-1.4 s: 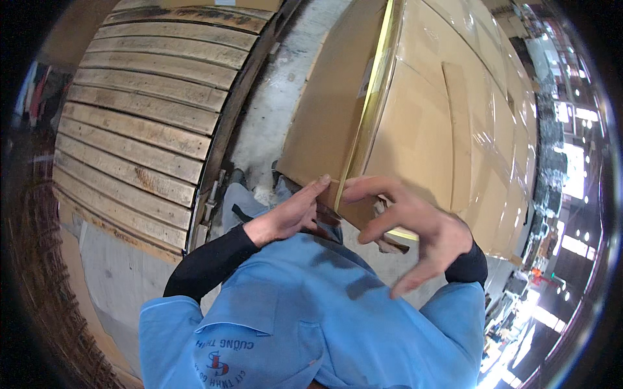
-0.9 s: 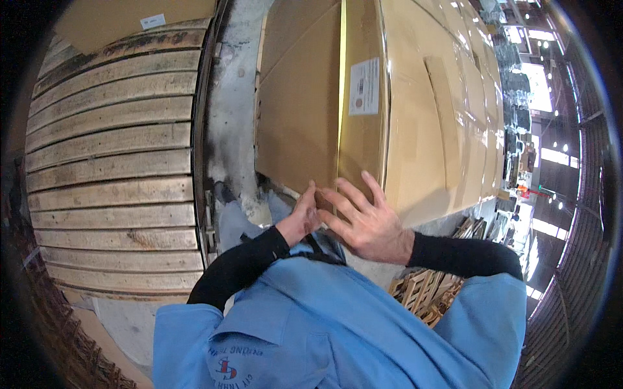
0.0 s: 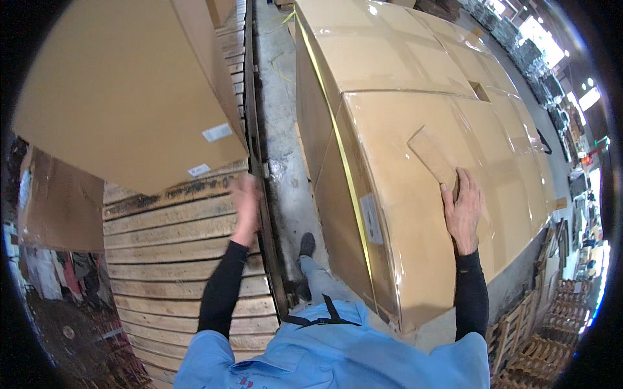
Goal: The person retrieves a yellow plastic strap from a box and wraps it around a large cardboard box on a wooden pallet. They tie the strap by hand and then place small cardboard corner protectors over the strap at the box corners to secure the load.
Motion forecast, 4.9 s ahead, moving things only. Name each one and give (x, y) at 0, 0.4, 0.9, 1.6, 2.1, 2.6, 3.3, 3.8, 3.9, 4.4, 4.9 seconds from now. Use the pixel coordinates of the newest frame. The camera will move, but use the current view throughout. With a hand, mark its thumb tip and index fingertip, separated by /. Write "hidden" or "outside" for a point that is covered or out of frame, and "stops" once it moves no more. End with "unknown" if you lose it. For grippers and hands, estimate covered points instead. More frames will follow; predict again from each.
long cardboard corner protector: (443, 170) (442, 169) (469, 154) (463, 65) outside outside outside outside outside outside outside
yellow plastic strap: (343, 160) (343, 160) (343, 160) (343, 160) (343, 160) (343, 160) (337, 68) (342, 40) (342, 36) (336, 23) (304, 4)
left hand: (250, 179)/(247, 183) (199, 51)/(170, 43) (196, 22)/(183, 20) outside outside outside (349, 20)/(349, 24) (349, 12)/(350, 16) (350, 12)/(350, 14) (349, 13)/(347, 16) (347, 22)/(346, 29)
right hand: (447, 190)/(464, 172) (443, 185)/(464, 165) (464, 153)/(484, 149) (454, 49)/(468, 58) outside outside outside outside outside outside outside

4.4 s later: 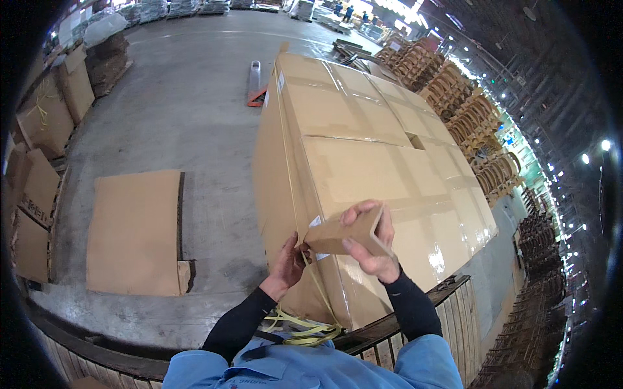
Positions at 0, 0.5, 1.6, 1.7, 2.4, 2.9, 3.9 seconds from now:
long cardboard corner protector: (349, 233) (341, 226) (369, 292) (370, 292) (381, 299) (377, 288) (374, 312)
yellow plastic strap: (308, 261) (318, 314) stops
left hand: (293, 234)/(306, 241) (291, 241)/(289, 244) (291, 299)/(298, 303) (290, 300)/(297, 303) (307, 305)/(305, 300) (301, 288)/(308, 293) (299, 313)/(304, 326)
right hand: (346, 239)/(361, 208) (326, 242)/(339, 202) (367, 339)/(380, 315) (367, 338)/(378, 313) (361, 348)/(370, 321) (366, 344)/(375, 316) (394, 339)/(378, 329)

